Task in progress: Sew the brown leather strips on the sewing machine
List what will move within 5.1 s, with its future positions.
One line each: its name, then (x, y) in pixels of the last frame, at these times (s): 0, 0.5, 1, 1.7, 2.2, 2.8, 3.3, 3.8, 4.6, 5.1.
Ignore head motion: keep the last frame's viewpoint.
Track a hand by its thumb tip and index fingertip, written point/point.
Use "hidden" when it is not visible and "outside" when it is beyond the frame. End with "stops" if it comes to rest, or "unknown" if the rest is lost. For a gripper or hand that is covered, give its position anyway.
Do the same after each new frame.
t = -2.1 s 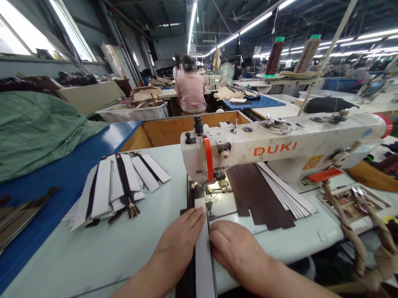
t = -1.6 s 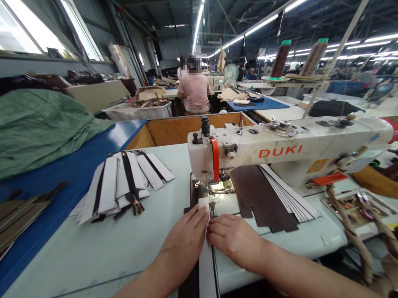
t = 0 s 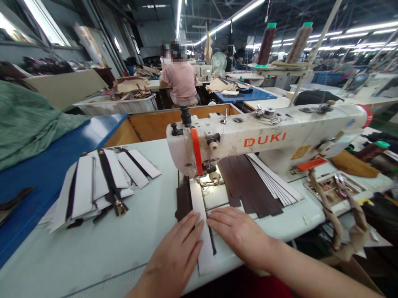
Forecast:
zipper panel with white-backed leather strip: (197, 217) (197, 221) (198, 219) (198, 217) (197, 218) (195, 218) (196, 218) (192, 191) (190, 180) (181, 223)
left hand: (199, 241)/(206, 222) (192, 274)/(210, 262) (192, 276)/(213, 262) (193, 275)/(212, 263) (202, 277)/(214, 263) (200, 269)/(211, 262) (201, 263)/(207, 258) (194, 221)/(203, 217) (189, 184)/(198, 183) (180, 285)/(197, 265)
right hand: (214, 232)/(205, 224) (225, 258)/(216, 255) (226, 259)/(217, 255) (226, 258)/(217, 255) (226, 259)/(214, 256) (220, 261)/(216, 263) (216, 254)/(214, 256) (209, 218)/(208, 219) (205, 195)/(203, 197) (197, 237)/(205, 251)

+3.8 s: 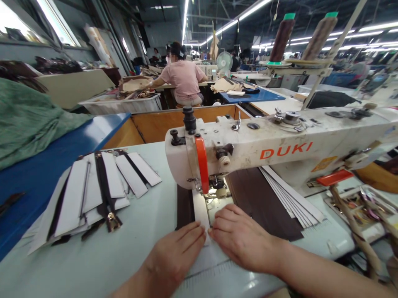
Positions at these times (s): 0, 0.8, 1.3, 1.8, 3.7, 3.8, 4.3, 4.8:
zipper panel with white-backed leather strip: (195, 205) (193, 192) (181, 251) outside (125, 258) (158, 246) (179, 243) (170, 263)
brown leather strip with white backing: hidden hidden hidden hidden (143, 285) (124, 281) (168, 251) (176, 284)
left hand: (196, 246)/(207, 238) (192, 197)/(202, 195) outside outside outside/(152, 284) (118, 276)/(139, 245) (159, 236)/(173, 221) (166, 265)/(186, 245)
right hand: (214, 241)/(213, 242) (210, 211)/(207, 212) (201, 271)/(209, 288) outside (185, 241)/(180, 216) (186, 260)/(176, 229) (182, 271)/(178, 259) (186, 293)/(182, 260)

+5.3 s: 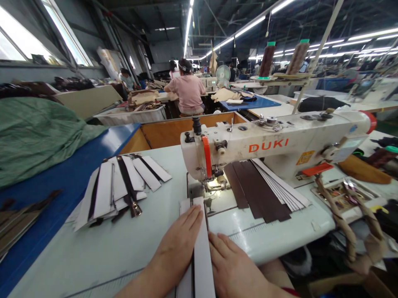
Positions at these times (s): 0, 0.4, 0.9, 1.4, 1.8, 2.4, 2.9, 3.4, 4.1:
zipper panel with white-backed leather strip: (188, 257) (190, 255) (190, 251) (191, 250) (190, 248) (190, 246) (189, 248) (189, 257) (190, 252)
brown leather strip with white backing: (203, 252) (202, 246) (201, 244) (201, 243) (201, 241) (201, 239) (201, 240) (204, 247) (203, 246)
left hand: (190, 232)/(205, 216) (190, 229)/(204, 213) (191, 229)/(204, 213) (191, 230)/(204, 213) (191, 229)/(204, 213) (192, 229)/(205, 212) (190, 230)/(204, 214) (191, 230)/(205, 212) (194, 225)/(205, 212)
right hand: (208, 269)/(193, 252) (206, 269)/(192, 253) (208, 265)/(193, 251) (207, 265)/(194, 252) (207, 261)/(194, 250) (205, 260)/(193, 247) (205, 263)/(193, 251) (209, 241)/(206, 234) (204, 239)/(204, 237)

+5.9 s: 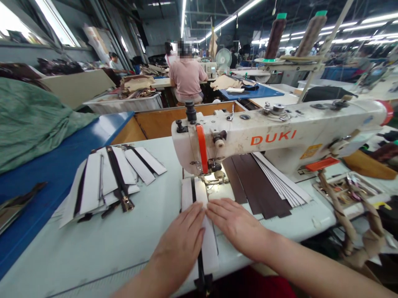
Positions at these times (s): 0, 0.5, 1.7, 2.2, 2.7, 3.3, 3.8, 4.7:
left hand: (201, 228)/(208, 213) (198, 281)/(214, 269) (200, 281)/(215, 270) (200, 280)/(216, 269) (199, 279)/(215, 267) (201, 278)/(216, 268) (204, 229)/(210, 216) (204, 205)/(207, 193)
right hand: (213, 224)/(205, 213) (230, 260)/(219, 257) (231, 267)/(219, 259) (231, 265)/(219, 260) (231, 266)/(219, 259) (230, 264)/(216, 256) (224, 270)/(214, 262) (223, 266)/(215, 261)

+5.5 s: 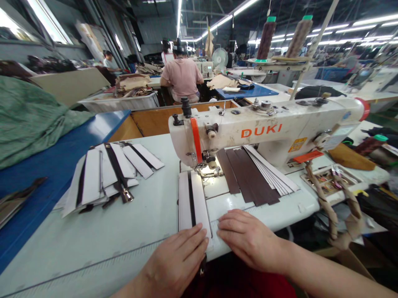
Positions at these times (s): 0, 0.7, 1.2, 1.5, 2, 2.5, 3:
zipper panel with white-backed leather strip: (189, 209) (187, 210) (188, 205) (186, 192) (186, 178) (185, 170) (165, 203)
brown leather strip with white backing: (200, 206) (199, 208) (198, 204) (197, 190) (197, 177) (197, 173) (178, 199)
right hand: (228, 242)/(216, 239) (215, 247)/(211, 247) (214, 239)/(209, 240) (210, 217)/(209, 219) (204, 189)/(202, 189) (205, 188)/(204, 189) (193, 223)/(184, 222)

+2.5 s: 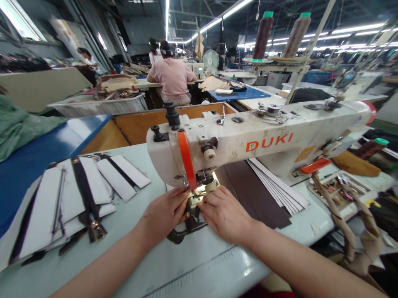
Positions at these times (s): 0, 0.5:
zipper panel with white-backed leather strip: (177, 190) (151, 240)
brown leather strip with white backing: (192, 193) (169, 233)
left hand: (186, 202)/(193, 197) (151, 273)/(158, 251)
right hand: (202, 213)/(201, 213) (188, 268)/(177, 266)

